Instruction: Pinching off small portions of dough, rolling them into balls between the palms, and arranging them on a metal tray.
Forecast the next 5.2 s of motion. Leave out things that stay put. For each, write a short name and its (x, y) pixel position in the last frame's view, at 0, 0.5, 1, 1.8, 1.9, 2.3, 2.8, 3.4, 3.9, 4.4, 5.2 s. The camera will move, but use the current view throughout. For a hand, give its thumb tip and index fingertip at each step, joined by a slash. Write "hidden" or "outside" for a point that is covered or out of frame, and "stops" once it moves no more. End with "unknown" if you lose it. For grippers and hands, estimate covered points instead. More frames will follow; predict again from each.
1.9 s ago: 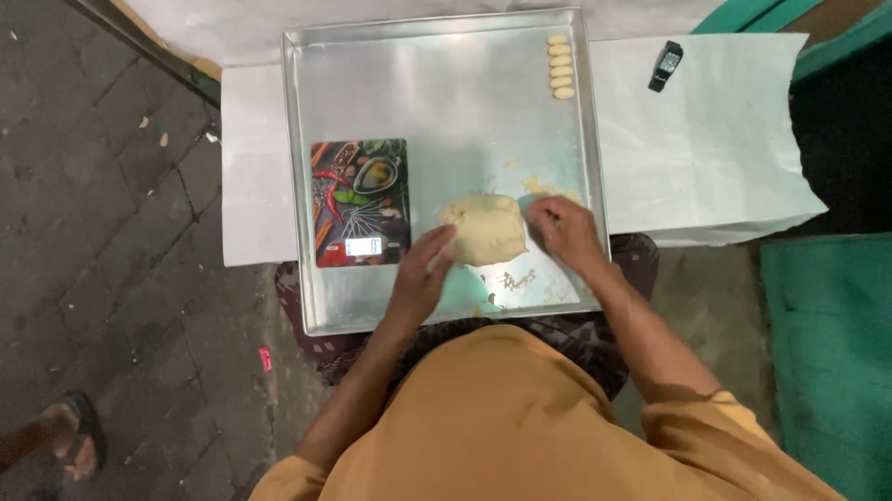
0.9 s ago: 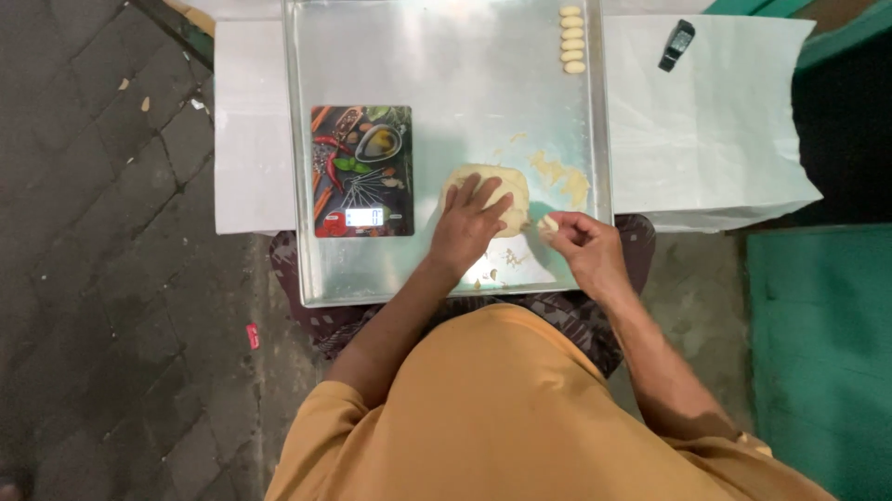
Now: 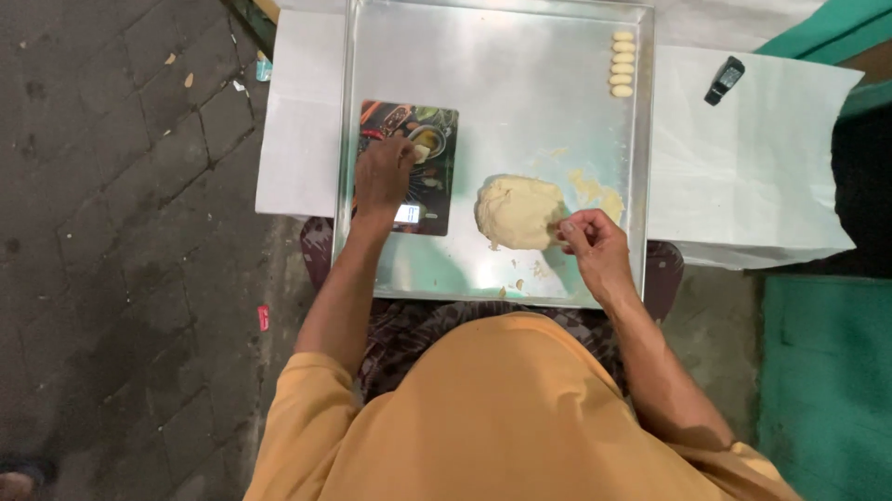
small dough piece: (421, 152) (407, 150) (407, 150) (407, 150) (407, 150) (412, 150) (492, 229) (504, 251) (420, 160) (409, 158) (409, 158)
left hand: (420, 157)/(411, 150) (357, 138)/(366, 135) (301, 164)/(314, 146) (339, 155)/(342, 143) (376, 147)/(378, 139) (418, 164)/(413, 134) (492, 239)/(497, 211) (510, 257)/(516, 246) (424, 163)/(418, 153) (333, 152)/(343, 138) (308, 162)/(326, 148)
right hand: (564, 225)/(567, 221) (581, 227)/(582, 225) (569, 229)/(570, 227) (567, 231)/(566, 229) (566, 230)/(565, 229) (575, 230)/(574, 229) (506, 234)/(509, 219) (514, 253)/(510, 243) (532, 219)/(532, 216) (575, 218)/(574, 216) (563, 226)/(561, 225)

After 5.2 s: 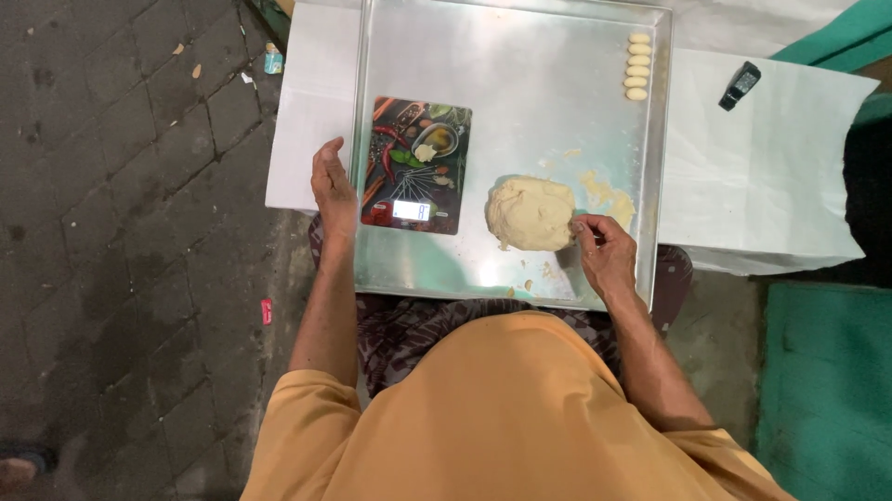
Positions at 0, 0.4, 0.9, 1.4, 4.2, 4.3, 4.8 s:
small dough piece: (424, 153) (424, 153) (440, 154) (513, 208) hidden (535, 265) (532, 276)
left hand: (323, 154)/(341, 139) (351, 154)/(358, 141) (445, 160)/(442, 153) (509, 212)/(513, 181) (452, 217)/(504, 144) (430, 219)/(478, 133) (434, 225)/(478, 138)
right hand: (577, 225)/(575, 224) (577, 225)/(575, 223) (583, 220)/(579, 214) (522, 219)/(518, 199) (481, 266)/(606, 136) (510, 281)/(598, 140) (518, 314)/(605, 151)

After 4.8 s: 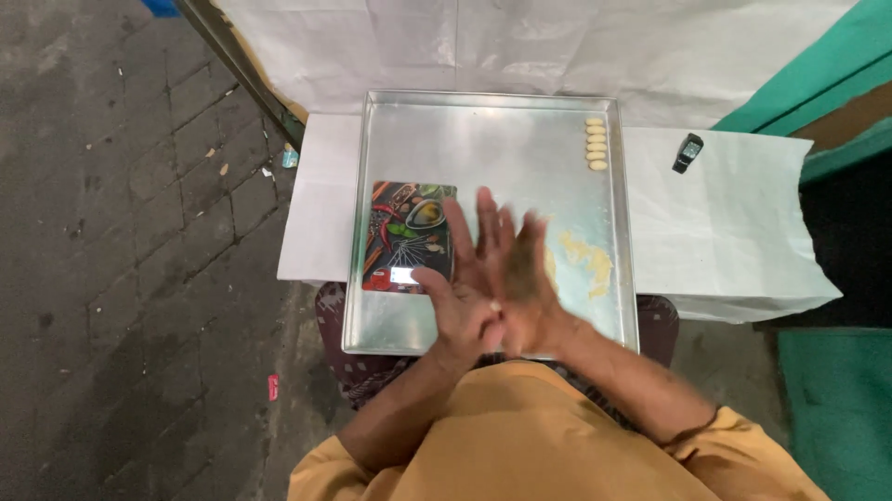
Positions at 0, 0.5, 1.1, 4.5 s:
left hand: (418, 274)/(451, 203) (428, 273)/(468, 212) (480, 308)/(478, 234) (442, 301)/(472, 222)
right hand: (495, 349)/(550, 206) (475, 321)/(481, 232) (430, 320)/(474, 222) (477, 280)/(518, 173)

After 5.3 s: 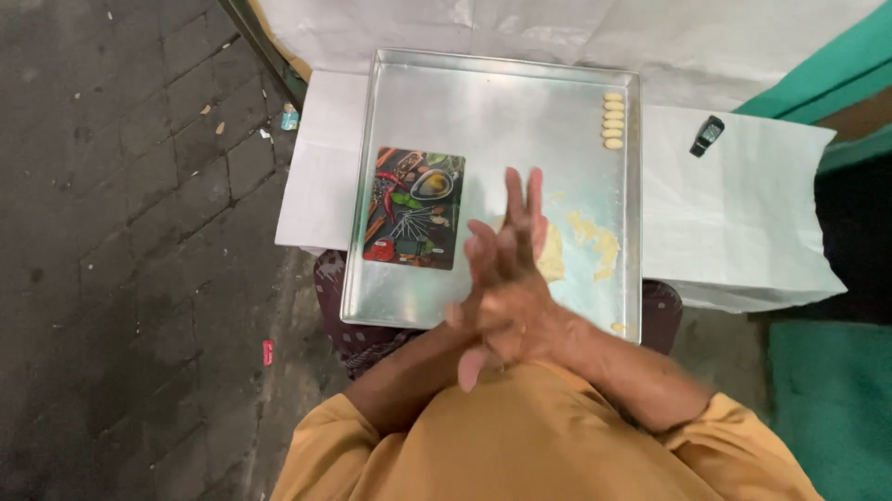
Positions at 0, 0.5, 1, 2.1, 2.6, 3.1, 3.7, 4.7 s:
small dough piece: hidden hidden hidden hidden hidden hidden (486, 255) (619, 156)
left hand: (516, 247)/(510, 190) (499, 192)/(508, 201) (423, 311)/(481, 208) (430, 246)/(485, 178) (427, 232)/(487, 175) (446, 226)/(494, 184) (436, 209)/(486, 180) (377, 247)/(406, 221)
right hand: (466, 344)/(454, 232) (474, 322)/(477, 213) (517, 205)/(500, 180) (501, 296)/(550, 153) (464, 299)/(449, 197) (558, 154)/(509, 135) (543, 211)/(531, 146) (622, 167)/(624, 156)

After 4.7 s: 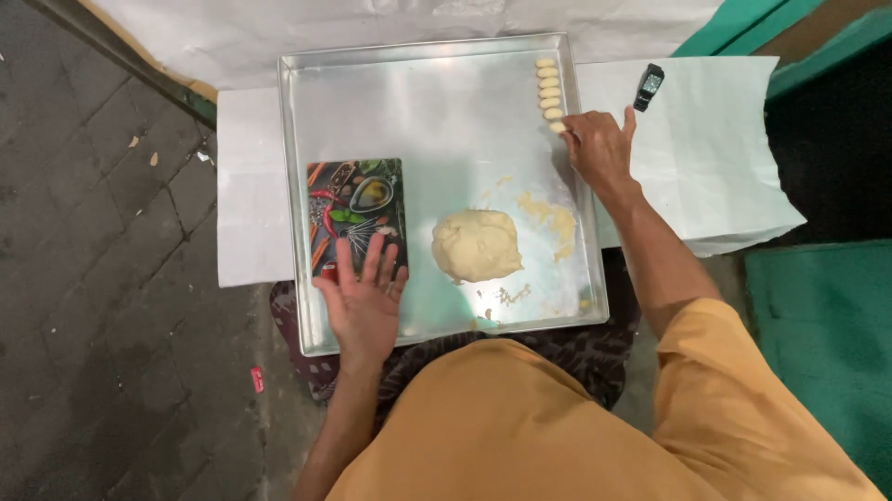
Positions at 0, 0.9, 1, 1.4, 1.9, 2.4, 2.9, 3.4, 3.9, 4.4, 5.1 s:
small dough piece: hidden hidden hidden hidden hidden (520, 263) (549, 283) (482, 267) (465, 284) (361, 216) (353, 209)
left hand: (307, 281)/(341, 240) (303, 280)/(332, 241) (303, 281)/(332, 242) (316, 277)/(342, 241) (488, 280)/(482, 248) (491, 270)/(498, 241) (502, 276)/(503, 241) (488, 276)/(484, 257) (473, 286)/(473, 271) (360, 213)/(361, 205) (273, 241)/(271, 218)
right hand: (566, 134)/(566, 122) (563, 131)/(564, 123) (562, 130)/(563, 124) (561, 140)/(565, 127) (505, 265)/(500, 242) (521, 266)/(519, 254) (554, 286)/(554, 267) (503, 272)/(504, 263) (483, 288)/(480, 278) (507, 255)/(507, 243) (487, 256)/(496, 233)

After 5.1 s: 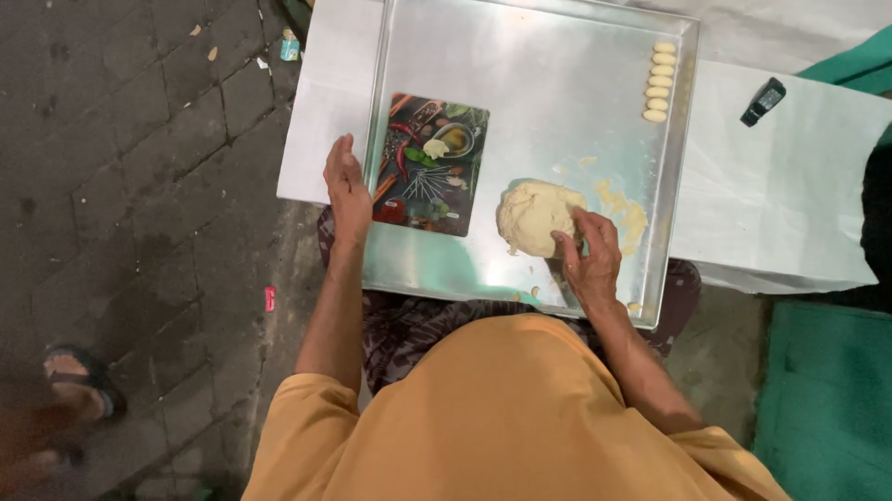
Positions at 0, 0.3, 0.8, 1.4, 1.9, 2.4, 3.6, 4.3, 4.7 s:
small dough piece: (435, 147) (435, 147) (435, 147) (437, 149) (526, 243) (522, 265) (429, 161) stops
left hand: (353, 158)/(352, 135) (337, 158)/(347, 139) (328, 162)/(339, 144) (435, 160)/(429, 134) (532, 251)/(543, 230) (529, 271)/(538, 262) (362, 155)/(371, 134) (340, 155)/(356, 135) (337, 156)/(354, 136)
right hand: (558, 230)/(575, 209) (556, 234)/(570, 214) (555, 234)/(573, 211) (563, 233)/(572, 217) (535, 245)/(536, 231) (531, 268)/(531, 255) (574, 238)/(584, 219) (560, 241)/(573, 218) (561, 241)/(574, 217)

